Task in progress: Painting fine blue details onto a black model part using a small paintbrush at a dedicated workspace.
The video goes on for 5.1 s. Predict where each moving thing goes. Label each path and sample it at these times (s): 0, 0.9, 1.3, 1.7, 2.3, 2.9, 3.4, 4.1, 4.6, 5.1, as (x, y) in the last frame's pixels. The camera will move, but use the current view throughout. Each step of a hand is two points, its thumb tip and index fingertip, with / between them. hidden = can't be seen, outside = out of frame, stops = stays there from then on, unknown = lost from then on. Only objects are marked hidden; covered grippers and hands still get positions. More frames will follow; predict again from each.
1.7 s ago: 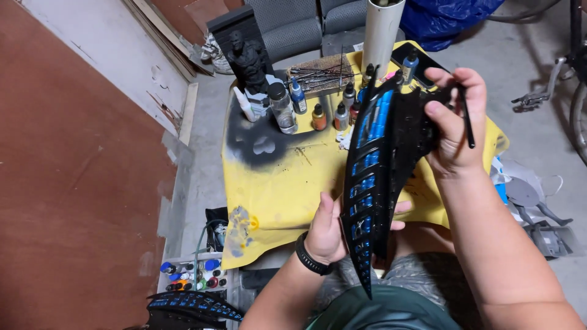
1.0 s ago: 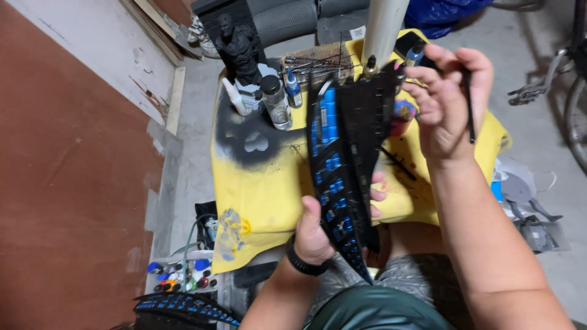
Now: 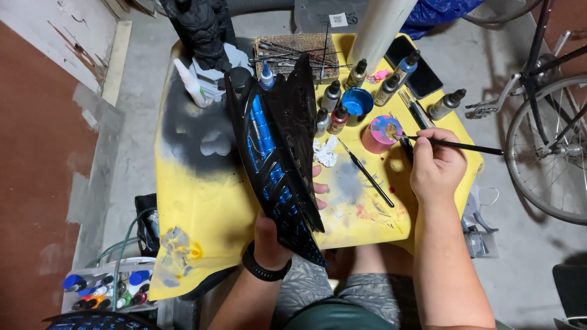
black model wing with blue details: (277, 154) (263, 164) (262, 169) (266, 168) (264, 169) (262, 171) stops
long black paintbrush: (449, 144) (371, 267) (350, 276) (351, 275) (342, 286) (349, 287) (334, 296) (329, 295) stops
left hand: (250, 227)/(308, 189) (248, 221)/(294, 181) (252, 213)/(286, 181) (257, 214)/(286, 180) (255, 219)/(284, 181) (245, 216)/(293, 181) (242, 215)/(295, 182) stops
right hand: (424, 140)/(421, 135) (335, 259)/(337, 251) (315, 260)/(318, 255) (312, 256)/(315, 253) (302, 259)/(306, 256) (312, 266)/(311, 259) (297, 271)/(303, 265) (294, 266)/(300, 261) stops

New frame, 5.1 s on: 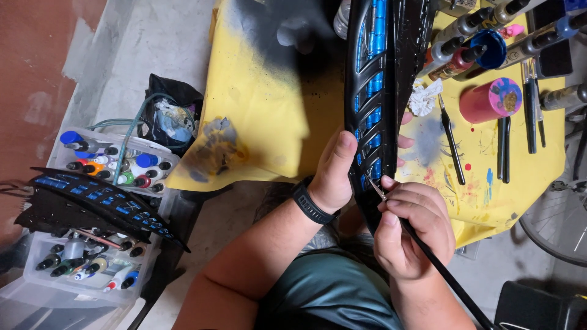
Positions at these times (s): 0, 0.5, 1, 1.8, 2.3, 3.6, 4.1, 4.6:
black model wing with blue details: (382, 90) (381, 90) (381, 91) (381, 91) (381, 92) (382, 93) (390, 93) (414, 119)
long black paintbrush: (431, 257) (431, 256) (430, 257) (431, 259) (432, 260) (436, 260) (464, 255) (496, 284)
left hand: (345, 135)/(401, 121) (345, 136)/(399, 119) (345, 135)/(399, 119) (345, 136)/(402, 123) (345, 136)/(401, 123) (347, 134)/(402, 124) (360, 140)/(402, 123) (405, 152)/(407, 121)
right hand: (391, 210)/(392, 208) (388, 211)/(390, 209) (388, 214)/(389, 210) (388, 217)/(391, 213) (388, 217)/(391, 214) (396, 219)/(395, 216) (419, 229)/(419, 222) (459, 260)/(455, 251)

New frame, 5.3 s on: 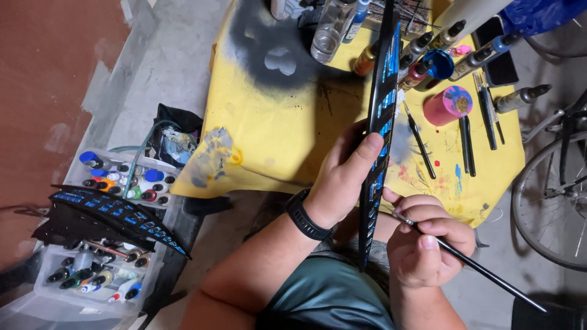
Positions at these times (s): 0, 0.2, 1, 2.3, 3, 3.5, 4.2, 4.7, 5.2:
black model wing with blue details: (382, 124) (383, 121) (381, 115) (368, 134) (370, 138) stops
long black paintbrush: (461, 258) (464, 253) (515, 133) (446, 287) (448, 293) stops
left hand: (375, 137)/(382, 132) (370, 140)/(384, 130) (352, 141)/(378, 127) (354, 192)/(373, 156) (365, 194)/(365, 145) stops
right hand: (425, 235)/(424, 229) (432, 229)/(430, 222) (493, 116)/(486, 117) (415, 266)/(414, 260) (410, 263)/(412, 257) (407, 262)/(407, 258) stops

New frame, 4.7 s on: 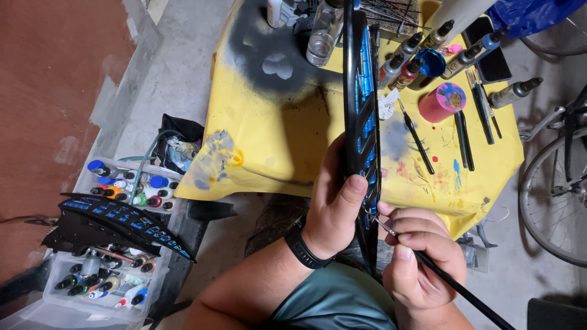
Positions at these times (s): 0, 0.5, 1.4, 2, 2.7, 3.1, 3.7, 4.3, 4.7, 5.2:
black model wing with blue details: (364, 128) (364, 129) (364, 128) (364, 129) (363, 128) (363, 128) (360, 123) (356, 124) stops
long black paintbrush: (443, 275) (443, 275) (442, 277) (442, 277) (444, 277) (444, 278) (447, 278) (430, 279) (427, 278) (425, 278)
left hand: (360, 180)/(360, 136) (360, 179)/(360, 136) (359, 179)/(361, 137) (359, 179)/(361, 138) (356, 179)/(361, 144) (355, 179)/(362, 145) (335, 189)/(390, 166) (336, 195)/(380, 162) (336, 196)/(372, 154) (335, 196)/(367, 151)
right hand: (404, 244)/(406, 241) (402, 245)/(403, 242) (402, 247)/(403, 244) (401, 247)/(403, 244) (404, 248)/(405, 245) (404, 249)/(404, 246) (407, 250)/(407, 246) (391, 252)/(398, 244) stops

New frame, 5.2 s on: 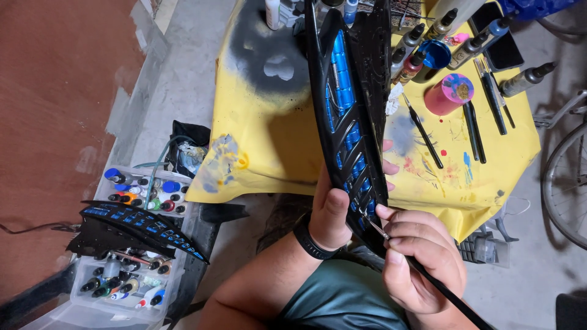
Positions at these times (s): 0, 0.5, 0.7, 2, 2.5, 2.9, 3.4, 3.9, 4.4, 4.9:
black model wing with blue details: (351, 124) (351, 123) (351, 123) (361, 147) (359, 142) (364, 120) (362, 109) (350, 111) (331, 121) (326, 121)
long black paintbrush: (429, 277) (436, 277) (433, 277) (507, 265) (563, 223) (541, 108) (532, 95) (522, 223) (451, 276) (430, 276)
left hand: (335, 197)/(368, 150) (334, 198)/(372, 156) (336, 198)/(372, 153) (318, 164)/(399, 152) (314, 164)/(388, 146) (330, 162)/(385, 130) (335, 159)/(382, 122) (322, 159)/(376, 118) (305, 179)/(376, 134) (301, 179)/(376, 133)
right hand: (391, 251)/(398, 245) (398, 251)/(402, 244) (396, 251)/(401, 244) (455, 246)/(452, 236) (512, 188)/(518, 187) (505, 98)/(506, 100) (497, 90)/(494, 95) (482, 205)/(474, 197) (399, 241)/(399, 235) (381, 232)/(381, 228)

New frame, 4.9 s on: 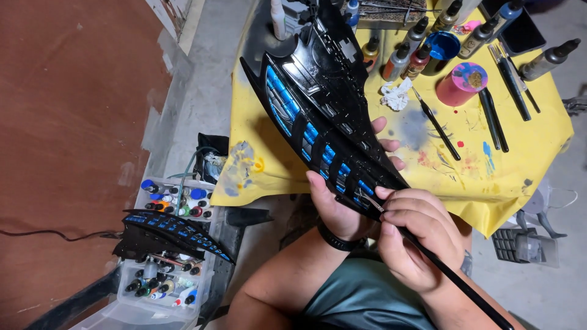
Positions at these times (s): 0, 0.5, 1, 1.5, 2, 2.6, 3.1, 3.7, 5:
long black paintbrush: (437, 261) (429, 262) (425, 263) (424, 264) (424, 264) (426, 264) (428, 266) (428, 265) (435, 267)
right hand: (386, 221)/(387, 217) (380, 221)/(381, 215) (376, 222)/(379, 215) (375, 223)/(379, 216) (375, 222)/(379, 215) (376, 223)/(380, 217) (378, 222)/(381, 218) (378, 224)/(382, 217) (382, 224)/(386, 221)

